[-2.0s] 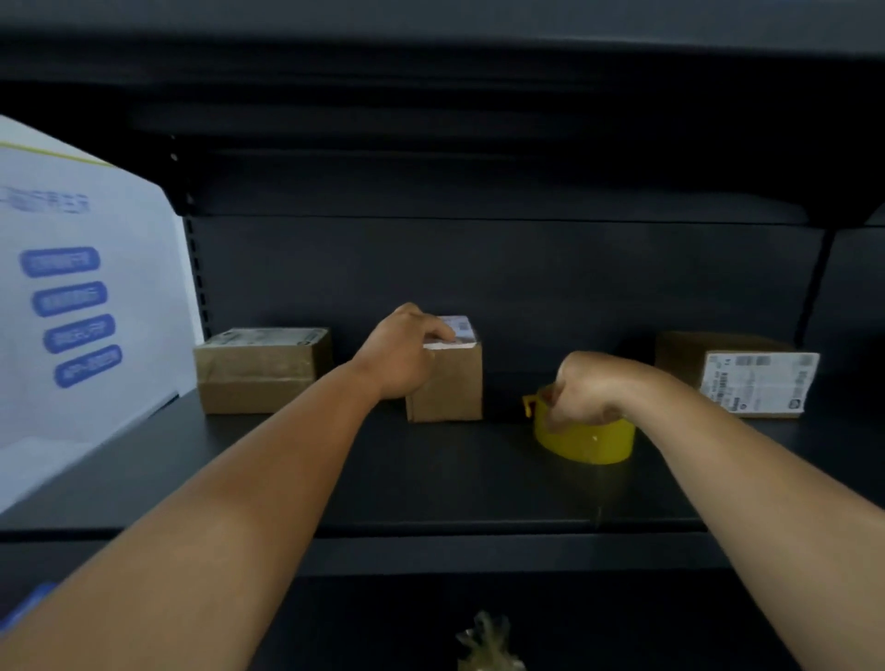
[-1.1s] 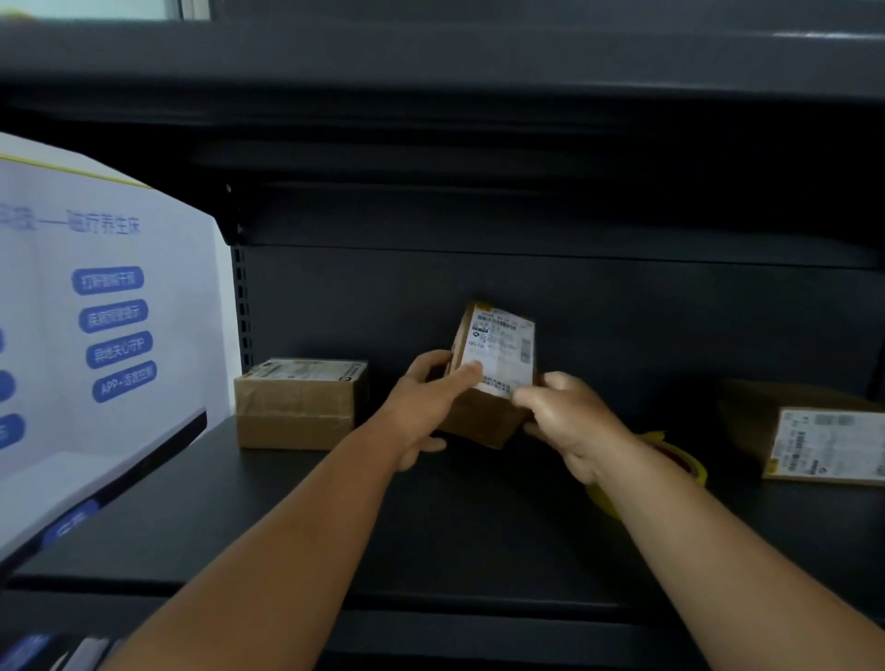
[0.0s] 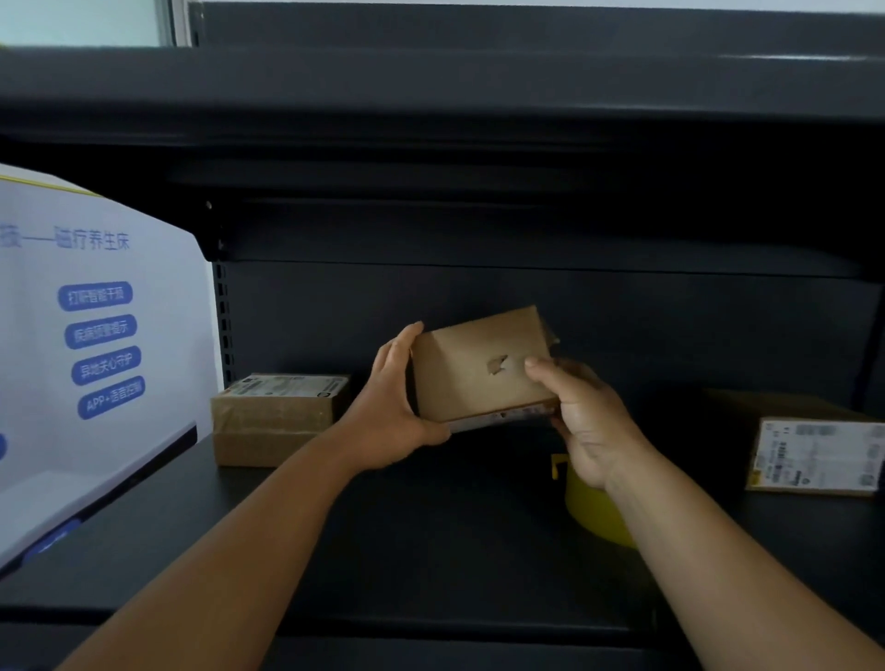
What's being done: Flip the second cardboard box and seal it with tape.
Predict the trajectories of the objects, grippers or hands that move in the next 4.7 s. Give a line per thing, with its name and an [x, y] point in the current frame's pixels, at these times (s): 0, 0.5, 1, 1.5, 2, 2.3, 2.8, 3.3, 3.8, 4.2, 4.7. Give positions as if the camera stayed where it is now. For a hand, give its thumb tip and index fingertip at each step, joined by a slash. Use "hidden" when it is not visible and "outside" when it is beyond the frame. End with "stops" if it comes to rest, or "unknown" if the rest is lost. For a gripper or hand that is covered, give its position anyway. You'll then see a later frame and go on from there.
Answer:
small cardboard box with label and torn spot: [483, 371] [468, 445] [474, 461] [482, 474] [483, 465] stops
yellow packing tape roll: [615, 505] [615, 505] [615, 505] [615, 505] [634, 503] [636, 494] [655, 406] [643, 409] [579, 367] [553, 329] [572, 360]
left hand: [453, 429]/[421, 318] [434, 468]/[429, 372] [468, 457]/[426, 382] [535, 408]/[494, 340] [511, 489]/[485, 385] [517, 480]/[488, 374] [617, 430]/[610, 380] [601, 364]/[605, 369] [512, 287]/[504, 304] [478, 302]/[472, 329] [441, 330]/[444, 369]
right hand: [521, 361]/[528, 357] [507, 405]/[505, 427] [515, 398]/[525, 434] [617, 456]/[577, 427] [669, 522]/[616, 486] [650, 501]/[618, 468] [645, 398]/[637, 361] [627, 377]/[612, 359] [557, 331]/[575, 293] [564, 310]/[561, 309] [577, 341]/[576, 301]

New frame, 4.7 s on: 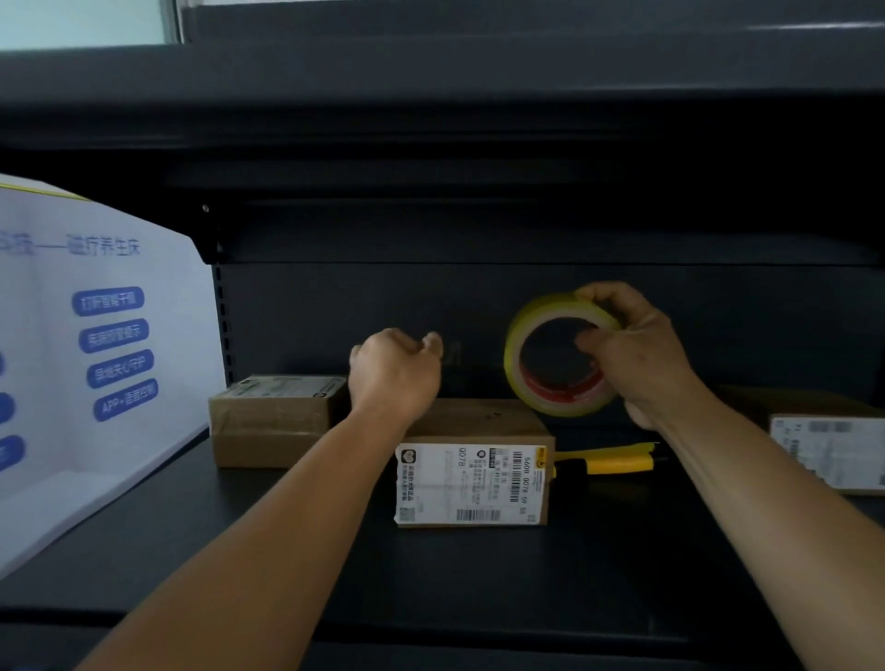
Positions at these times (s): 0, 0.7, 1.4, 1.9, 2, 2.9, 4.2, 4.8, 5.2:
small cardboard box with label and torn spot: [473, 463] [473, 463] [473, 463] [474, 463] [474, 463] [455, 462] [454, 462] [446, 462] [443, 465]
yellow packing tape roll: [564, 356] [614, 402] [613, 413] [605, 422] [605, 423] [592, 434] [582, 453] [574, 457] [571, 456]
left hand: [432, 327]/[435, 367] [419, 367]/[413, 415] [417, 387]/[412, 420] [420, 398]/[393, 406] [420, 398]/[385, 395] [482, 480]/[466, 385] [511, 470]/[541, 398] [463, 477]/[418, 385] [513, 478]/[500, 382]
right hand: [572, 336]/[570, 295] [591, 377]/[561, 346] [588, 390]/[552, 360] [586, 397]/[549, 373] [587, 400]/[549, 378] [573, 404]/[538, 386] [567, 419]/[562, 390] [570, 423]/[562, 399] [569, 423]/[556, 400]

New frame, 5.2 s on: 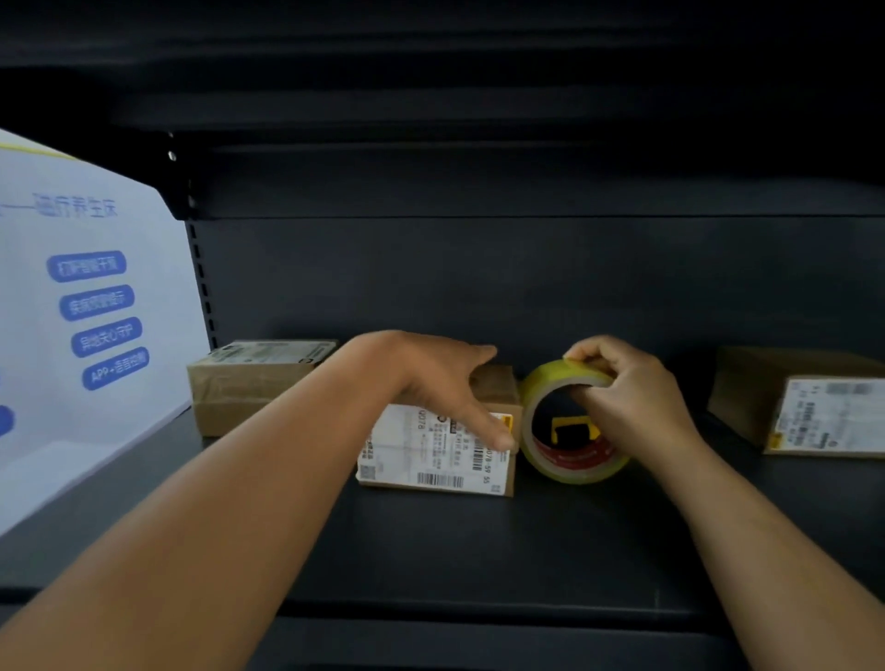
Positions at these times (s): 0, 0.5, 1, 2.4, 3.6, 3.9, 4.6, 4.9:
small cardboard box with label and torn spot: [440, 432] [440, 396] [450, 414] [406, 405] [397, 439] stops
yellow packing tape roll: [575, 422] [567, 319] [511, 263] [496, 307] [539, 380] [540, 404] [534, 409] [536, 416]
left hand: [514, 446]/[500, 346] [507, 392]/[481, 279] [521, 375]/[490, 298] [456, 385]/[460, 306] [355, 459]/[360, 366] [350, 468]/[361, 371] [465, 457]/[474, 360] [487, 463]/[491, 356]
right hand: [573, 388]/[560, 363] [542, 330]/[544, 323] [501, 281]/[484, 287] [485, 312]/[504, 291] [535, 358]/[495, 313] [536, 382]/[491, 341] [526, 382]/[484, 356] [531, 393]/[490, 364]

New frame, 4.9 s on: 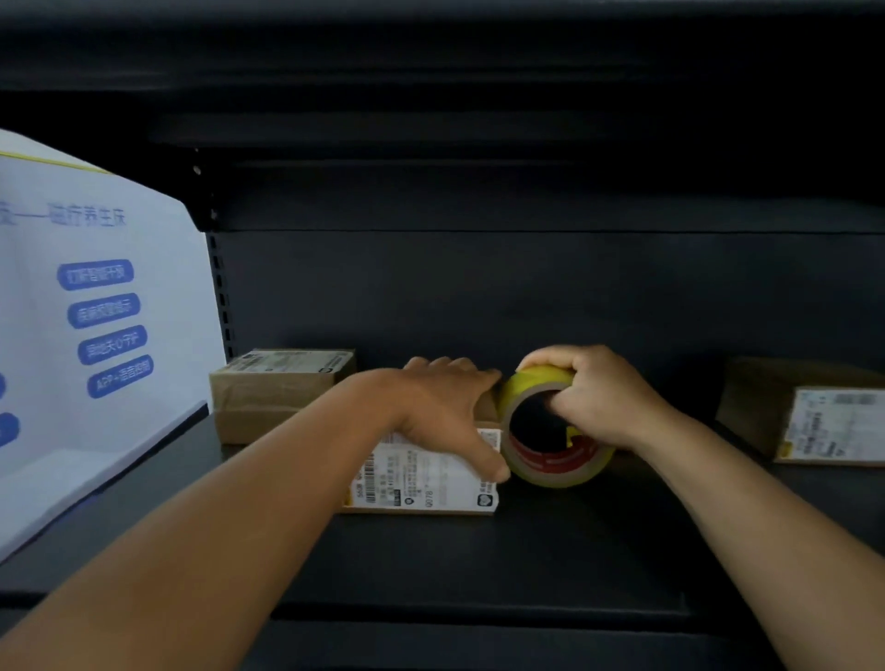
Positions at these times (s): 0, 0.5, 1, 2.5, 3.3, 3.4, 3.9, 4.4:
yellow packing tape roll: [556, 426] [582, 443] [579, 445] [571, 432] stops
yellow and black utility knife: [581, 436] [581, 436] hidden [640, 354] [644, 442] [633, 441] [596, 458] [681, 408]
left hand: [512, 471]/[510, 368] [510, 468]/[507, 368] [554, 397]/[540, 384] [514, 358]/[545, 369] [514, 381]/[539, 365] [512, 379]/[537, 363] [512, 383]/[535, 363] [501, 371]/[530, 358]
right hand: [551, 404]/[512, 375] [568, 415]/[523, 382] [538, 421]/[532, 390] [629, 349]/[626, 354] [603, 414]/[541, 367] [594, 415]/[532, 365] [582, 448]/[509, 403] [621, 364]/[565, 319]

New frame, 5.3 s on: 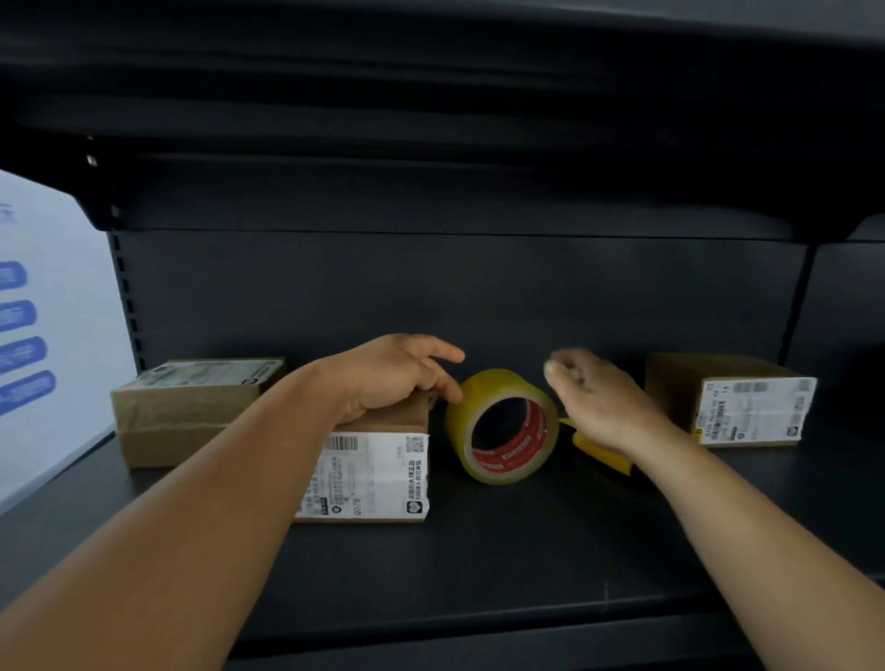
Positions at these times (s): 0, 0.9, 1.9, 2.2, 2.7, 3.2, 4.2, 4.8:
small cardboard box with label and torn spot: [365, 458] [367, 461] [371, 461] [368, 458] [362, 453] [362, 453] [354, 453] [377, 380]
yellow packing tape roll: [502, 426] [486, 433] [517, 423] [517, 424] [530, 420] [544, 422] [540, 457] [540, 457]
left hand: [436, 375]/[467, 355] [435, 393]/[469, 357] [445, 427]/[467, 377] [466, 389]/[459, 356] [434, 357]/[446, 326] [410, 332]/[429, 284] [309, 390]/[294, 389] [339, 378]/[315, 370]
right hand: [543, 357]/[547, 349] [452, 386]/[465, 389] [509, 373]/[520, 383] [507, 373]/[516, 381] [533, 368]/[517, 371] [559, 433]/[535, 342] [380, 399]/[425, 373] [416, 373]/[458, 376]

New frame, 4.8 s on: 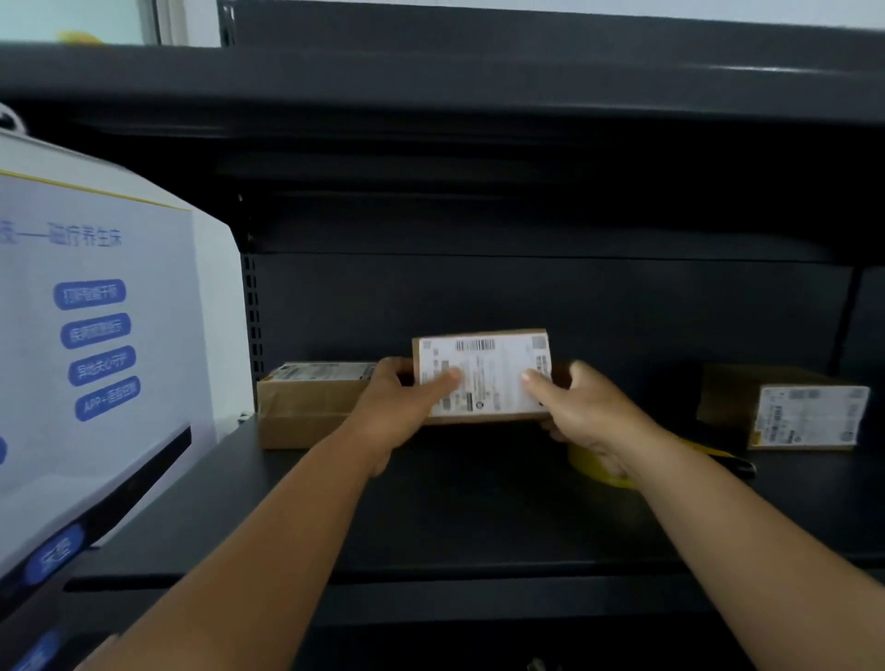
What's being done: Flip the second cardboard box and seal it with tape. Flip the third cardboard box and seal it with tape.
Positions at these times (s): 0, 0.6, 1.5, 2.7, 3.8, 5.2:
small cardboard box with label and torn spot: [481, 376] [524, 365] [529, 390] stops
yellow packing tape roll: [615, 457] [615, 457] [615, 457] outside outside outside
yellow and black utility knife: [712, 455] [712, 455] [712, 455] outside outside outside
small cardboard box with white label: [784, 408] [784, 408] [784, 408] [784, 408] [755, 383] [718, 373]
left hand: [458, 372]/[427, 367] [501, 336]/[466, 345] [517, 364]/[461, 363] [788, 393]/[747, 360] [759, 384]/[740, 371] [710, 338]/[700, 357]
right hand: [518, 370]/[544, 376] [564, 337]/[567, 345] [584, 397]/[585, 407] outside/[831, 445] [871, 402]/[851, 395] [814, 329]/[803, 349]

